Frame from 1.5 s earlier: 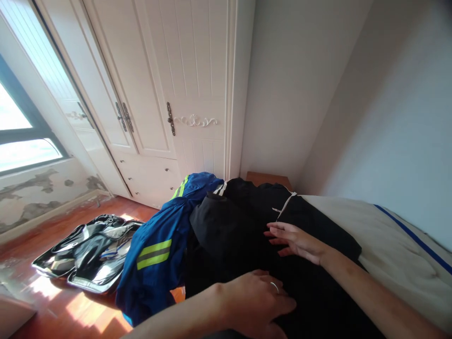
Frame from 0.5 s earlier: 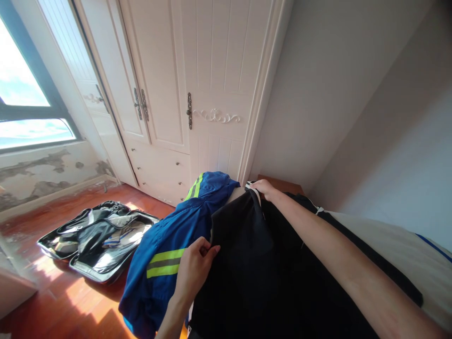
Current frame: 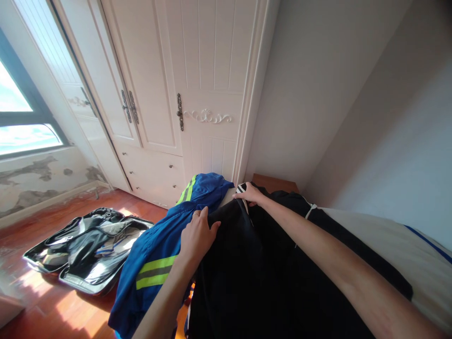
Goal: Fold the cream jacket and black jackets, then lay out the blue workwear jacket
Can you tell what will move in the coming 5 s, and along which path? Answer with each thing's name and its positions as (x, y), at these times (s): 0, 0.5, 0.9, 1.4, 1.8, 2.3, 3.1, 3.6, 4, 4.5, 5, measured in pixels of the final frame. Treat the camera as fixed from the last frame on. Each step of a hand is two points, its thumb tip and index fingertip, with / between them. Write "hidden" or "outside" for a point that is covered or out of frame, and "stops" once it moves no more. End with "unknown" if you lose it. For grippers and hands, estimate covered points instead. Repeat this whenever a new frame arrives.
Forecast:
black jacket: (275, 273) (277, 266) (272, 264) (276, 269) (285, 281) (284, 288) (285, 301) (278, 280) (280, 276) (273, 266) (271, 258)
left hand: (217, 221)/(208, 210) (217, 219)/(209, 226) (226, 212)/(221, 211) (224, 209)/(216, 208) (256, 236)/(257, 217) (258, 236)/(259, 218) (236, 198)/(236, 195) (245, 190)/(240, 193) (242, 192)/(246, 190) (241, 192)/(240, 196) (234, 192)/(234, 195)
right hand: (232, 197)/(242, 189) (242, 187)/(244, 190) (233, 187)/(239, 182) (240, 183)/(243, 184) (299, 305)/(292, 300) outside outside unknown

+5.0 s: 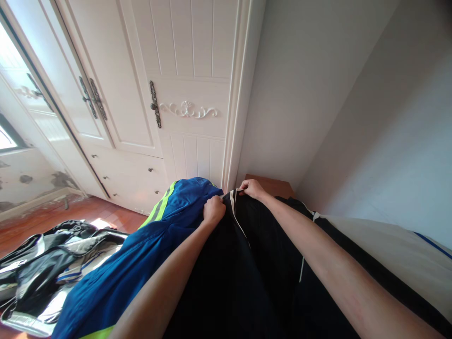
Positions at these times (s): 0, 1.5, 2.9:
black jacket: (268, 287) (275, 307) outside
left hand: (221, 201)/(222, 204) (202, 229)/(199, 223) (259, 314)/(259, 265)
right hand: (241, 193)/(240, 192) (223, 205)/(227, 198) outside

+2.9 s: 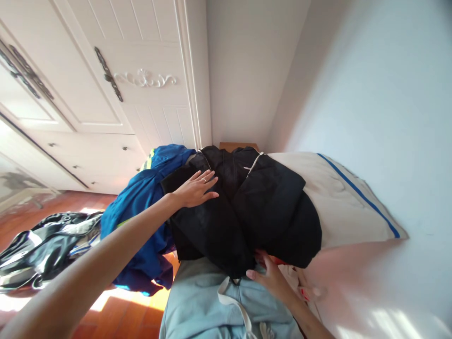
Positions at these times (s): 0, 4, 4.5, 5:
black jacket: (239, 209) (251, 268) (259, 278) (249, 238)
right hand: (249, 271)/(251, 254) outside/(236, 335) (358, 332)/(297, 312) (282, 285)/(263, 290)

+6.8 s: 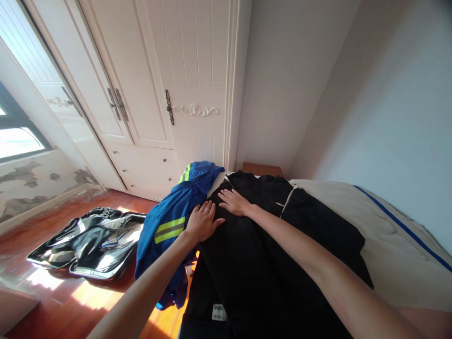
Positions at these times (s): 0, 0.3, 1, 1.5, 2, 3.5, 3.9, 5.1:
black jacket: (268, 259) (271, 260) (267, 251) (268, 247) (271, 254) (264, 251) (260, 240) (263, 227)
left hand: (222, 217)/(216, 204) (214, 208)/(217, 205) (228, 211)/(225, 196) (229, 211)/(224, 196) (232, 203)/(226, 196) (227, 179)/(226, 182) (226, 173)/(225, 174) (247, 193)/(244, 183)
right hand: (219, 204)/(217, 193) (231, 267)/(218, 247) (256, 316)/(242, 297) outside/(240, 313) (247, 255)/(237, 232) unknown

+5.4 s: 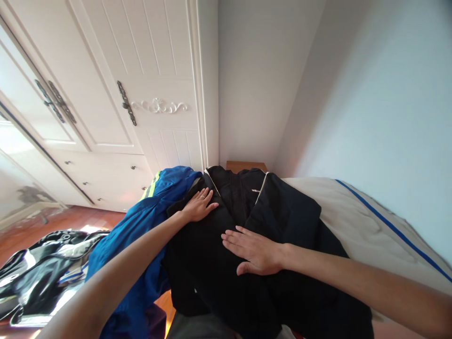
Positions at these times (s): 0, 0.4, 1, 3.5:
black jacket: (247, 245) (247, 254) (255, 261) (272, 331)
left hand: (217, 203)/(213, 190) (217, 201)/(214, 191) (195, 195)/(197, 188) outside
right hand: (233, 278)/(218, 243) (245, 307)/(224, 258) unknown

